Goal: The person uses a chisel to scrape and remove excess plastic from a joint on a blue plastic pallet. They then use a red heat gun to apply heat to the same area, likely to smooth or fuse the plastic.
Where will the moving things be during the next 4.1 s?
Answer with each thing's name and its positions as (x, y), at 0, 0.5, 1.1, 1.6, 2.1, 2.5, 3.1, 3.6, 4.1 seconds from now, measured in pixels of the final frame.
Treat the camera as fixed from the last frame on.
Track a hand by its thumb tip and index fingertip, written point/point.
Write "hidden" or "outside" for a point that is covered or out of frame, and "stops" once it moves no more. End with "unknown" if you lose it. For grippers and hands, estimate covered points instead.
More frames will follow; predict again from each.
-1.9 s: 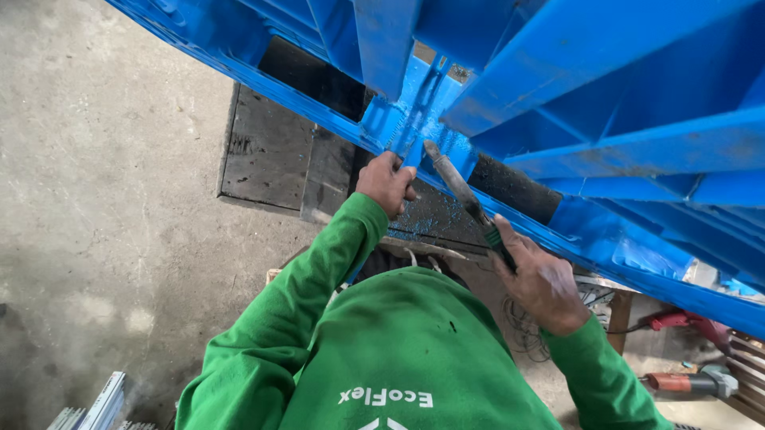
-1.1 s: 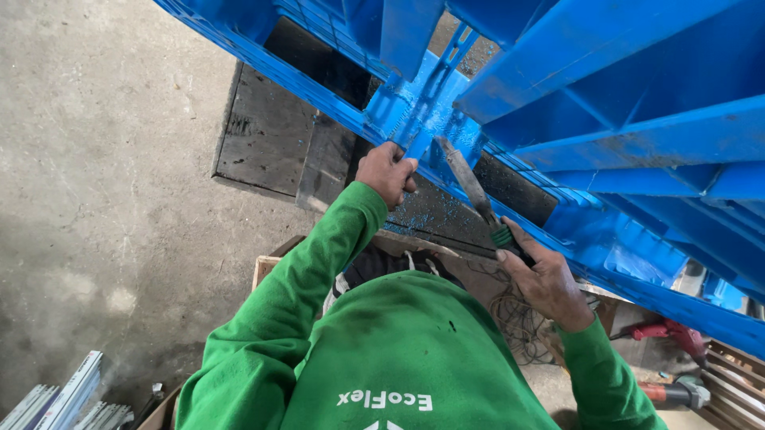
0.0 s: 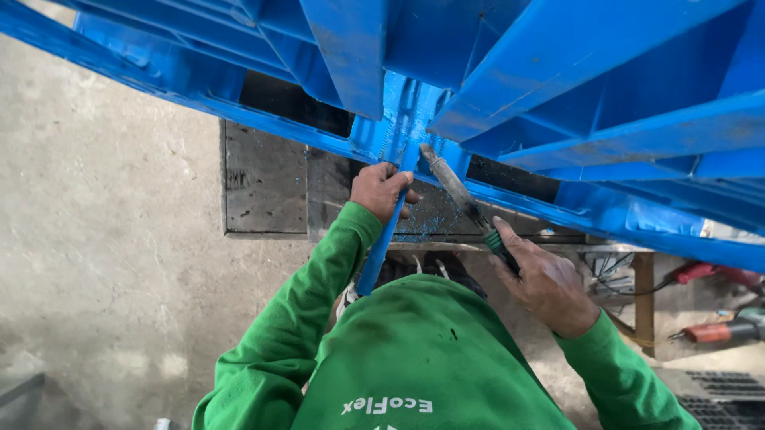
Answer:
green-handled chisel-tip soldering iron: (476, 215) (467, 236) (440, 239) (437, 241) (444, 245) stops
right hand: (493, 261)/(500, 214) (474, 281)/(481, 246) (439, 293)/(454, 256) (435, 294)/(455, 256) (448, 294)/(454, 261) (439, 294)/(451, 259) (441, 294)/(452, 260) stops

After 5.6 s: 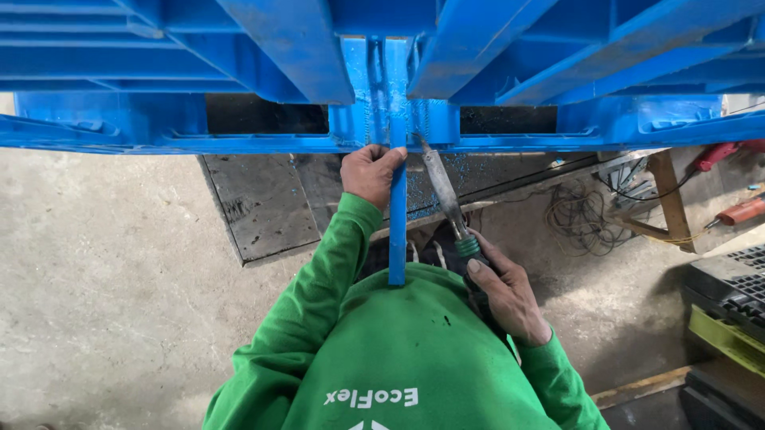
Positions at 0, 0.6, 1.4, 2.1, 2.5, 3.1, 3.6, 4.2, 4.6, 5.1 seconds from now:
blue plastic strip: (398, 208) (396, 208) (382, 208) stops
left hand: (401, 151)/(398, 162) (400, 147)/(399, 158) (383, 150)/(384, 159) (386, 147)/(385, 161) (387, 146)/(386, 162) (387, 146)/(385, 159) (388, 148)/(386, 160) (388, 149)/(385, 163) (387, 148)/(384, 162) (386, 159)/(388, 173)
right hand: (473, 265)/(467, 233) (463, 263)/(463, 228) (466, 260)/(456, 223) (464, 261)/(453, 225) (458, 264)/(453, 224) (464, 260)/(455, 225) (468, 264)/(457, 231) stops

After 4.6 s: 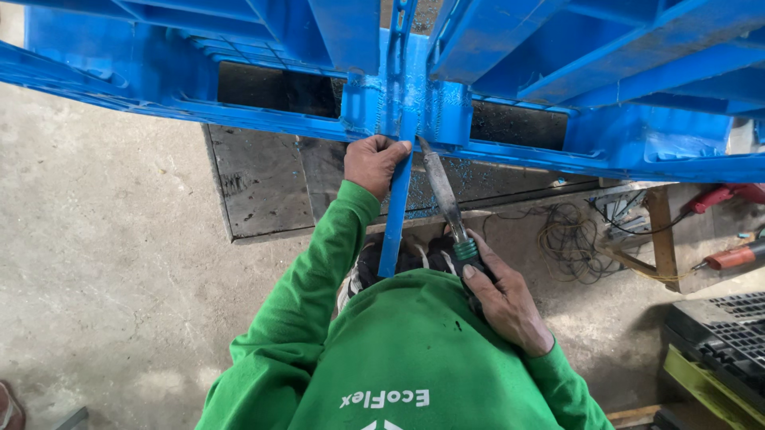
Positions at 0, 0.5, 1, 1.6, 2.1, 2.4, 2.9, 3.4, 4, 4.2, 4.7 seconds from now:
green-handled chisel-tip soldering iron: (455, 220) (455, 220) (455, 224) (446, 195) (443, 193) (444, 191) (453, 186) (450, 191) (434, 204) (434, 203) (438, 196)
left hand: (407, 145)/(401, 160) (404, 156)/(404, 171) (403, 156)/(403, 170) (402, 154)/(402, 169) (399, 152)/(401, 167) (396, 152)/(400, 166) (398, 154)/(401, 165) (399, 153)/(401, 168) stops
right hand: (469, 271)/(468, 232) (472, 271)/(470, 235) (472, 274)/(471, 238) (463, 247)/(468, 202) (459, 245)/(463, 197) (459, 240)/(466, 190) (476, 231)/(476, 183) (475, 242)/(476, 197) (446, 257)/(458, 208) (445, 258)/(458, 207) (454, 249)/(463, 199)

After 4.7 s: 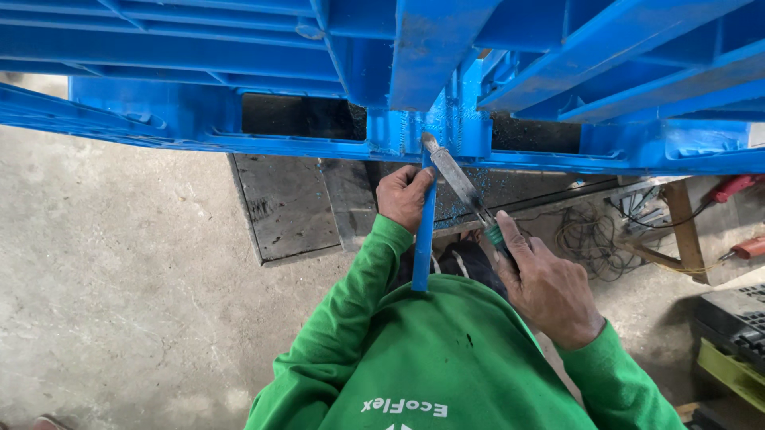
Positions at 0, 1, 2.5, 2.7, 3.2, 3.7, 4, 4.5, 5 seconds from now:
green-handled chisel-tip soldering iron: (479, 209) (482, 214) (495, 209) (494, 211) (489, 218) (487, 217) (496, 217) (498, 214) (489, 217)
left hand: (431, 170)/(431, 184) (433, 170)/(433, 187) (435, 178)/(437, 191) (435, 179)/(436, 193) (439, 180)/(435, 199) (438, 181)/(434, 199) (438, 179)/(434, 197) (440, 172)/(437, 188) (438, 175)/(434, 191)
right hand: (499, 261)/(505, 211) (504, 270)/(510, 219) (525, 258)/(522, 211) (521, 262)/(520, 214) (508, 270)/(513, 220) (507, 267)/(513, 217) (521, 267)/(524, 223) (520, 268)/(526, 225) (512, 267)/(515, 224)

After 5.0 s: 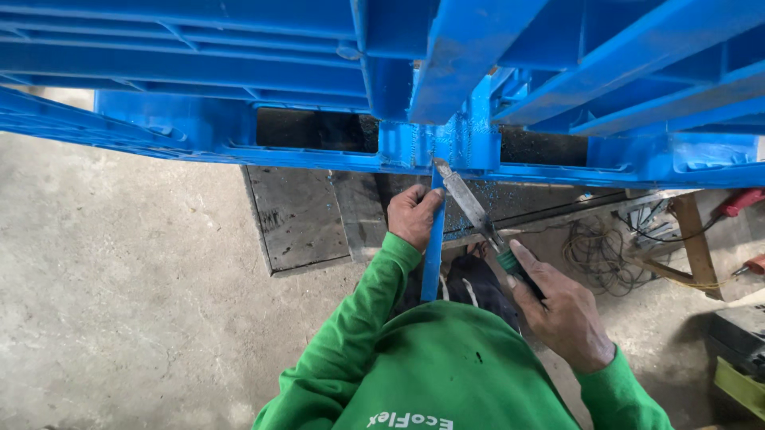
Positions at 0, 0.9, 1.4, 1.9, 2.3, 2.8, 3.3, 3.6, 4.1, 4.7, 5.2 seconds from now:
green-handled chisel-tip soldering iron: (490, 234) (495, 229) (505, 223) (513, 233) (506, 238) (499, 245) (496, 245) (496, 244) (505, 249) stops
blue plastic strip: (435, 236) (436, 240) (439, 241) (442, 242) (445, 244) (449, 244) stops
left hand: (440, 193)/(437, 208) (440, 194)/(436, 214) (444, 194)/(443, 212) (445, 196)/(444, 213) (449, 198)/(447, 213) (452, 203)/(452, 210) stops
right hand: (514, 284)/(516, 241) (520, 278)/(520, 230) (537, 269)/(532, 223) (545, 279)/(540, 236) (535, 288)/(533, 240) (517, 296)/(526, 249) (512, 294)/(522, 248) (512, 294)/(521, 248) (524, 297)/(531, 255) (527, 297)/(533, 253) (531, 297)/(535, 249)

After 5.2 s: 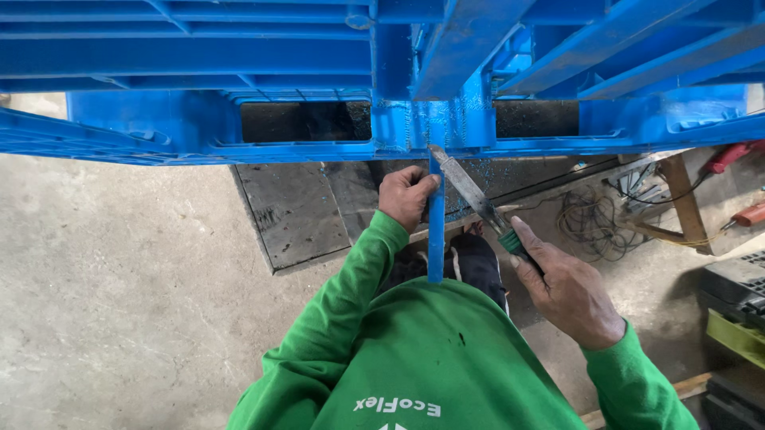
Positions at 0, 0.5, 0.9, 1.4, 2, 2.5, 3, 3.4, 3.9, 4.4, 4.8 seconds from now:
green-handled chisel-tip soldering iron: (493, 217) (509, 193) (525, 165) (535, 153) (525, 171) (525, 174) (535, 154) (531, 145) (531, 136) (531, 142) (540, 151)
blue plastic strip: (436, 220) (437, 209) (442, 204) (442, 198) (444, 194) (445, 198) (447, 200) (448, 199) (451, 198) (451, 201) (461, 197)
left hand: (437, 176)/(437, 187) (438, 169)/(439, 176) (441, 159)/(441, 164) (438, 155)/(441, 161) (444, 153)/(449, 159) (447, 156)/(449, 163) (448, 158)/(449, 167) (448, 158)/(449, 168) (452, 160)/(452, 171) (451, 160)/(455, 174) (434, 153)/(420, 154)
right hand: (517, 264)/(519, 217) (542, 235)/(534, 188) (567, 195)/(548, 155) (569, 189)/(546, 157) (564, 211)/(552, 173) (558, 226)/(548, 202) (588, 196)/(562, 156) (581, 168)/(555, 130) (576, 166)/(553, 121) (582, 173)/(557, 126) (580, 190)/(566, 136)

